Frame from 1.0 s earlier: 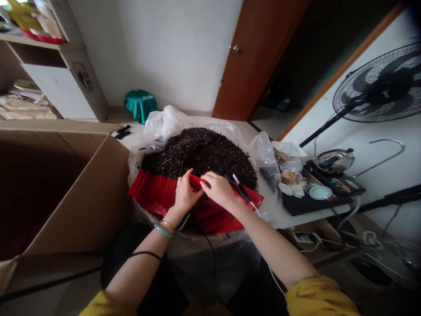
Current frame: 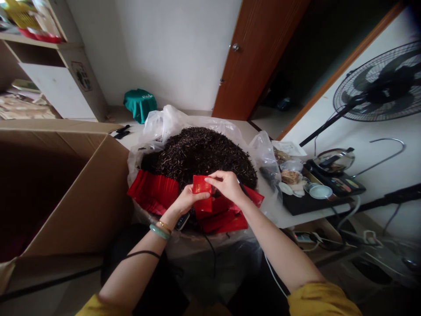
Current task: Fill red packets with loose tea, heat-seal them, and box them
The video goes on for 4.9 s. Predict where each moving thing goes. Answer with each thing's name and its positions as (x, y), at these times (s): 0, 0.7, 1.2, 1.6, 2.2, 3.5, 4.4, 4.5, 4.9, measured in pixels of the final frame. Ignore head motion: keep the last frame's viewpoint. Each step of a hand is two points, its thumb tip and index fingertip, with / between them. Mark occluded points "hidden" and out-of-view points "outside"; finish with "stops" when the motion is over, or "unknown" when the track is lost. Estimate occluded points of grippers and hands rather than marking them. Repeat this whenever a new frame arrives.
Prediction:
red tea packet: (202, 191) (200, 192) (202, 192) (205, 200) (205, 200) (206, 200) (201, 194) (201, 194) hidden
black handheld heat sealer with white cord: (242, 188) (234, 180) (228, 171) (214, 185) (215, 184) (220, 185) (237, 179) (238, 179) (248, 181)
left hand: (211, 194)/(211, 188) (211, 192)/(209, 188) (211, 195)/(210, 190) (213, 202)/(212, 196) (214, 205)/(213, 197) (214, 203)/(213, 197) (206, 183)/(206, 186) (207, 184)/(206, 187) unknown
right hand: (206, 176)/(205, 178) (232, 184)/(238, 175) (230, 179)/(227, 170) (217, 191)/(213, 183) (218, 190)/(214, 184) (220, 191)/(217, 184) (232, 187)/(236, 178) (233, 187)/(236, 179) (233, 187)/(233, 182)

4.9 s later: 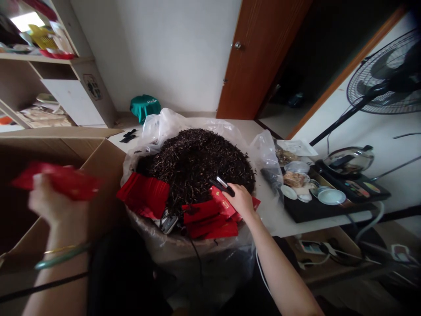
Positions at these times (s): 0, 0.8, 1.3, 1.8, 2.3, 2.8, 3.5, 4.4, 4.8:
black handheld heat sealer with white cord: (224, 186) (226, 196) stops
right hand: (225, 191)/(226, 185) (220, 194)/(217, 189) (209, 210)/(207, 207) (212, 205)/(207, 207) stops

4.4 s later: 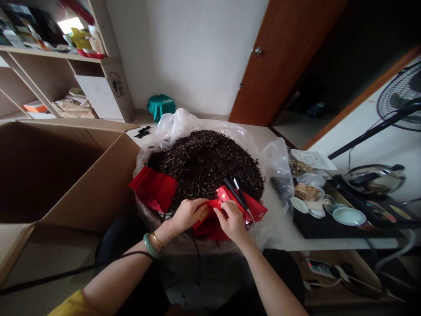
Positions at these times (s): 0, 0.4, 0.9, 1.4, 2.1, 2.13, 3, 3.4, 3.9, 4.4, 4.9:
red tea packet with gold label: (207, 211) (210, 206) (208, 208) (213, 203) (209, 206) (209, 205) (193, 195) (183, 187) (178, 183) stops
left hand: (205, 206)/(210, 203) (201, 198)/(203, 202) (200, 194)/(202, 203) (208, 206)/(209, 194) (204, 210)/(214, 198) (205, 210)/(215, 198) (198, 199)/(201, 187) (192, 191)/(188, 178) stops
right hand: (217, 207)/(216, 212) (215, 208)/(212, 204) (210, 214)/(203, 207) (214, 207)/(208, 203) (214, 210)/(205, 205) (214, 210)/(205, 205) (218, 187)/(200, 193) (199, 194)/(201, 179) (197, 201)/(193, 189) (205, 176)/(205, 170) (193, 179)/(187, 172)

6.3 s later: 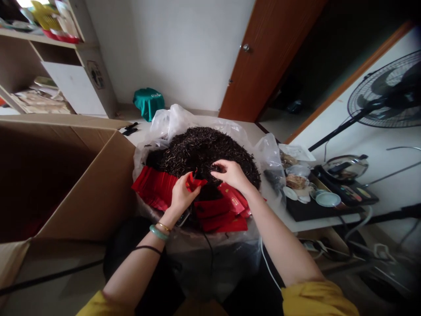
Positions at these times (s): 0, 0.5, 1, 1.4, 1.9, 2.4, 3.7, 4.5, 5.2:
right hand: (211, 173)/(209, 166) (202, 177)/(196, 171) (209, 171)/(207, 164) (198, 174)/(193, 172) (201, 174)/(198, 174) (200, 176)/(198, 177) (201, 179)/(200, 182) (209, 176)/(207, 179) (207, 180)/(206, 182)

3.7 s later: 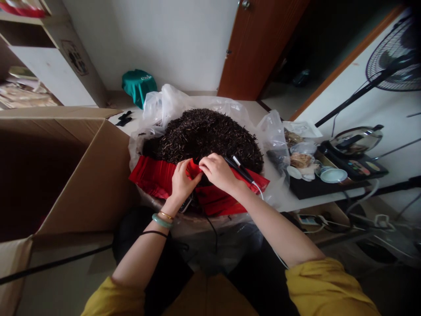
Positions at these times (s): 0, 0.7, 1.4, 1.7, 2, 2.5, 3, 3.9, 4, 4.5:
red tea packet with gold label: (194, 169) (199, 167) (198, 177) (198, 179) (199, 180) (200, 180) (200, 181) (201, 177) (201, 179) (197, 181)
left hand: (198, 173)/(192, 160) (204, 174)/(195, 160) (198, 167)/(196, 164) (201, 169)/(197, 166) (202, 170)/(198, 169) (199, 169)/(194, 170) (198, 169)/(194, 162) (209, 181)/(205, 167) (210, 185)/(206, 168) (208, 186)/(207, 170)
right hand: (200, 166)/(199, 169) (207, 162)/(206, 165) (205, 166)/(204, 168) (207, 166)/(204, 167) (210, 166)/(207, 168) (209, 167)/(206, 167) (203, 169)/(204, 169) (209, 179)/(202, 170) (205, 182)/(200, 175) (198, 181)/(197, 185)

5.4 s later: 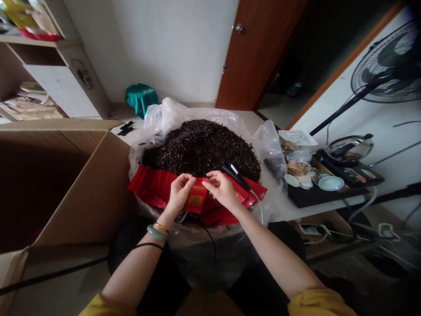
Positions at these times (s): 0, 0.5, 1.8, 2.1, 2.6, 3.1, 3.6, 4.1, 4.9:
left hand: (197, 178)/(193, 181) (208, 192)/(206, 184) (213, 199)/(206, 186) (213, 200)/(206, 187) (213, 201)/(205, 189) (202, 182)/(204, 186) (210, 191)/(207, 190) (212, 196)/(208, 192) (212, 195)/(208, 191)
right hand: (203, 183)/(205, 178) (205, 180)/(206, 182) (204, 186)/(211, 190) (204, 187)/(208, 192) (201, 190)/(209, 197) (205, 183)/(206, 181) (205, 184)/(208, 187) (218, 174)/(216, 175) (231, 175)/(237, 172)

